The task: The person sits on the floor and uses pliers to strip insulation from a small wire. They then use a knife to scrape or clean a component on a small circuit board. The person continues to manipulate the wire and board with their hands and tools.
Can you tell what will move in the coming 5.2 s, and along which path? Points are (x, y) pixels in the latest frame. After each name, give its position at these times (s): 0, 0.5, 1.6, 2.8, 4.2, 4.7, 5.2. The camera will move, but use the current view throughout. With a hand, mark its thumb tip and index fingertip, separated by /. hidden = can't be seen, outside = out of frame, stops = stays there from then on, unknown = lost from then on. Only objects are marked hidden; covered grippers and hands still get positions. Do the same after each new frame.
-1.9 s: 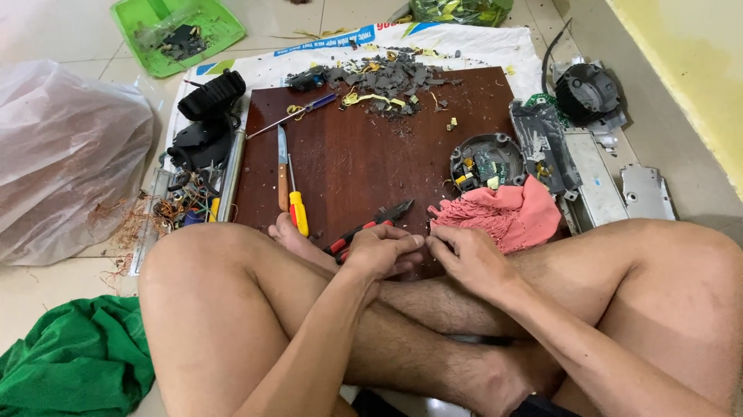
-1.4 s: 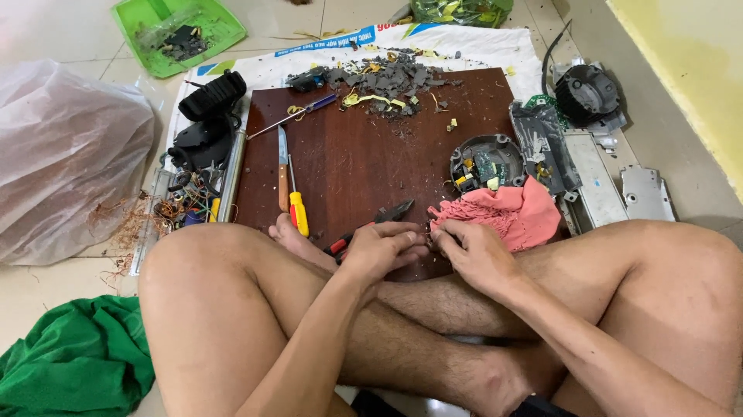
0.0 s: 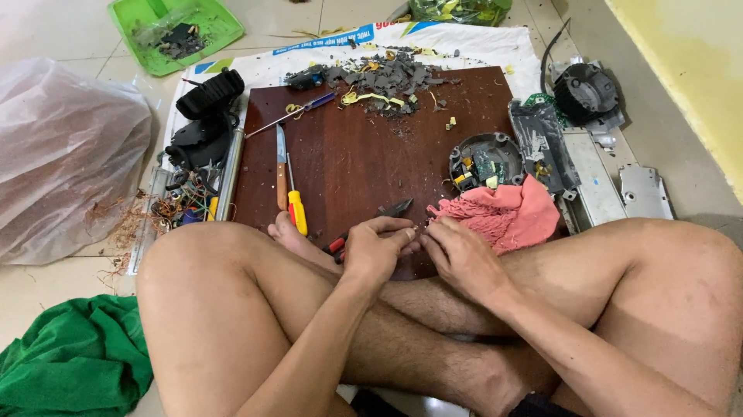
left hand: (409, 235)/(409, 225) (421, 246)/(426, 234) (409, 245)/(414, 238) (413, 227)/(410, 219) (423, 234)/(420, 225) (426, 251)/(427, 242) (413, 233)/(411, 225)
right hand: (426, 241)/(428, 243) (440, 228)/(442, 240) (428, 233)/(423, 200) (459, 212)/(456, 227) (463, 219)/(462, 233) (474, 207)/(470, 216) (421, 239)/(426, 241)

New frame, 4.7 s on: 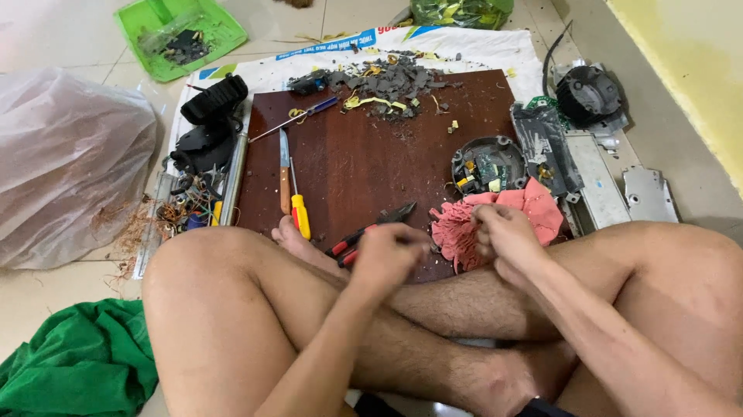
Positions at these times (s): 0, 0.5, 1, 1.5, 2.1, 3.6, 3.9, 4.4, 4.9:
thin copper wire strand: hidden hidden hidden hidden hidden (450, 248) (431, 241) (450, 230) (468, 222)
left hand: (427, 254)/(429, 245) (415, 236)/(413, 228) (422, 242)/(423, 233) (422, 255)/(429, 248) (421, 233)/(417, 227) (436, 244)/(436, 237) (418, 235)/(416, 228) (433, 255)/(435, 243) (422, 253)/(428, 246)
right hand: (476, 210)/(472, 219) (423, 242)/(427, 245) (442, 230)/(442, 241) (463, 228)/(457, 245) (428, 240)/(424, 219) (443, 223)/(455, 247) (447, 249)/(441, 266) (460, 213)/(461, 237) (476, 216)/(469, 243)

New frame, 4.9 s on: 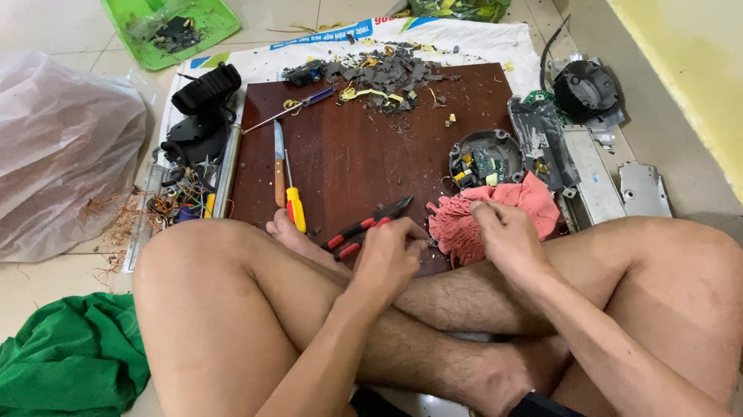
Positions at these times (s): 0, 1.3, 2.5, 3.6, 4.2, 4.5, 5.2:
small dark coil core: (427, 241) (419, 231) hidden (421, 232) (430, 245) (420, 225) (399, 217)
thin copper wire strand: (468, 217) (523, 274) (452, 253) (491, 279) (452, 258) (428, 233) (421, 229)
left hand: (421, 247)/(427, 241) (413, 235)/(417, 229) (411, 240)/(413, 237) (416, 236)/(418, 231) (422, 249)/(425, 245) (413, 226)/(416, 225) (394, 220)/(393, 216)
right hand: (476, 211)/(468, 238) (435, 234)/(431, 249) (455, 245)/(450, 261) (469, 210)/(466, 218) (440, 239)/(440, 250) (434, 248)/(430, 255) (446, 247)/(438, 253)

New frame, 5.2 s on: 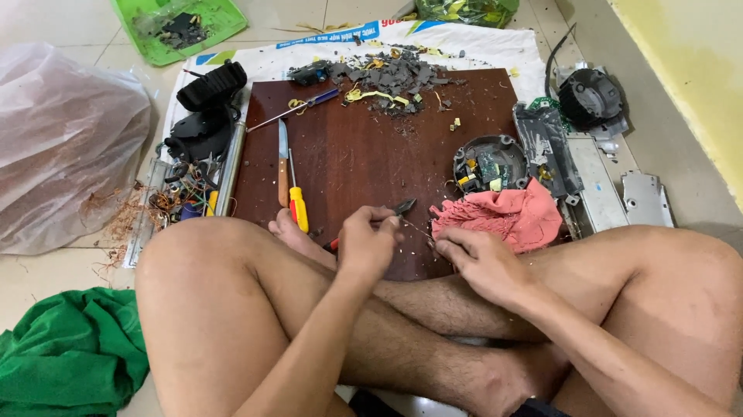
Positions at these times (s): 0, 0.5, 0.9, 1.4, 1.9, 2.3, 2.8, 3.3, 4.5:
pink fringed cloth: (505, 217) (505, 217) (505, 217) (505, 217) (505, 217) (505, 217) (505, 217) (505, 217) (475, 231)
small dark coil core: (398, 219) (402, 216) (406, 213) (410, 210) (372, 187) hidden hidden hidden hidden
thin copper wire strand: (420, 232) (500, 214) (543, 262) (485, 208) (364, 236) (219, 158) (109, 183) (128, 238) hidden
left hand: (394, 222)/(393, 218) (404, 261)/(407, 254) (410, 260)/(410, 255) (400, 213)/(413, 217) (362, 188)/(370, 186) (199, 132)/(212, 129) (77, 196)/(92, 189) (96, 306)/(98, 298) (208, 171)/(210, 165)
right hand: (445, 250)/(437, 255) (505, 208)/(504, 211) (511, 237)/(518, 236) (506, 173)/(497, 193) (371, 148)/(376, 174) (363, 181)/(360, 193) (353, 203)/(348, 216) (359, 209)/(349, 222) (469, 205)/(471, 204)

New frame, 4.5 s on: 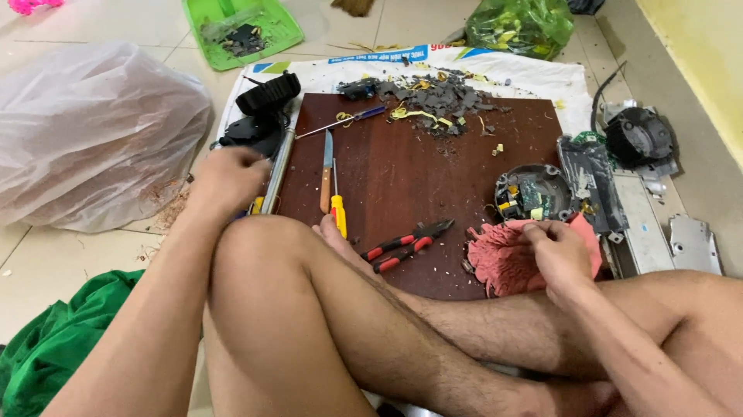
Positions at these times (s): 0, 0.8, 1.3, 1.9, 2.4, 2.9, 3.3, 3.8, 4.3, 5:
red and black pliers: (410, 243) (410, 243) (410, 243) (410, 243) (410, 243) (436, 235) (468, 225) (479, 247) (488, 249) (447, 228)
pink fringed cloth: (522, 255) (552, 243) (552, 243) (547, 244) (602, 247) stops
small wire-wound component: hidden (482, 249) (480, 254) (459, 245) (468, 254) (506, 232) (506, 227) (502, 226) (505, 227) (499, 230)
left hand: (266, 171)/(266, 165) (480, 260)/(476, 249) (478, 261)/(474, 260) (462, 249)/(459, 250) (463, 267)/(465, 260) (415, 253)/(399, 227) (430, 249)/(426, 232) (435, 270)/(434, 252) (438, 269)/(439, 256) (418, 242)/(409, 236)
right hand: (512, 228)/(514, 227) (480, 258)/(481, 248) (484, 260)/(480, 257) (485, 271)/(474, 263) (474, 249)/(466, 249) (516, 234)/(501, 222) (512, 228)/(507, 220) (507, 228)/(509, 220) (510, 225)/(511, 222) (509, 236)/(506, 224)

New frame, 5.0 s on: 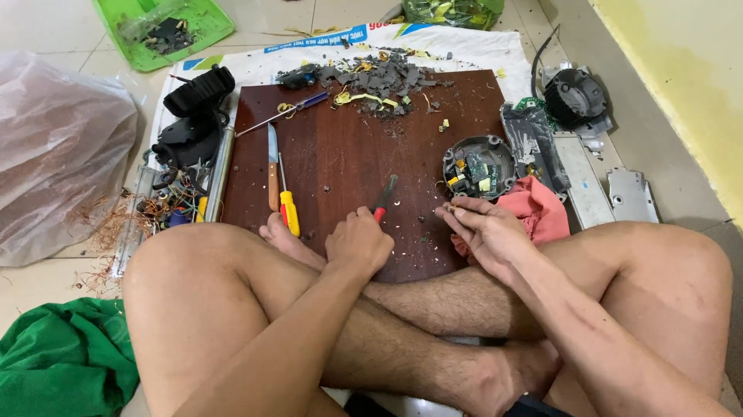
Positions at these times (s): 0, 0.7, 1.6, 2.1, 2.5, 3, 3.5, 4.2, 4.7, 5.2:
small wire-wound component: (449, 207) (424, 223) (419, 225) (369, 214) (396, 223) (384, 218) (381, 207) (368, 199) (402, 215) (372, 203)
left hand: (374, 229)/(366, 224) (421, 232)/(417, 222) (407, 234)/(409, 227) (365, 216)/(369, 211) (392, 225)/(389, 219) (382, 216)/(381, 214) (370, 205)/(375, 202) (359, 196)/(366, 197) (391, 211)/(392, 213) (360, 200)/(362, 201)
right hand: (459, 212)/(456, 201) (425, 222)/(426, 223) (445, 214)/(446, 215) (568, 193)/(559, 190) (454, 210)/(470, 175) (486, 211)/(476, 202) (523, 176)/(571, 137) (594, 176)/(583, 162) (415, 217)/(414, 199) (590, 170)/(581, 165)

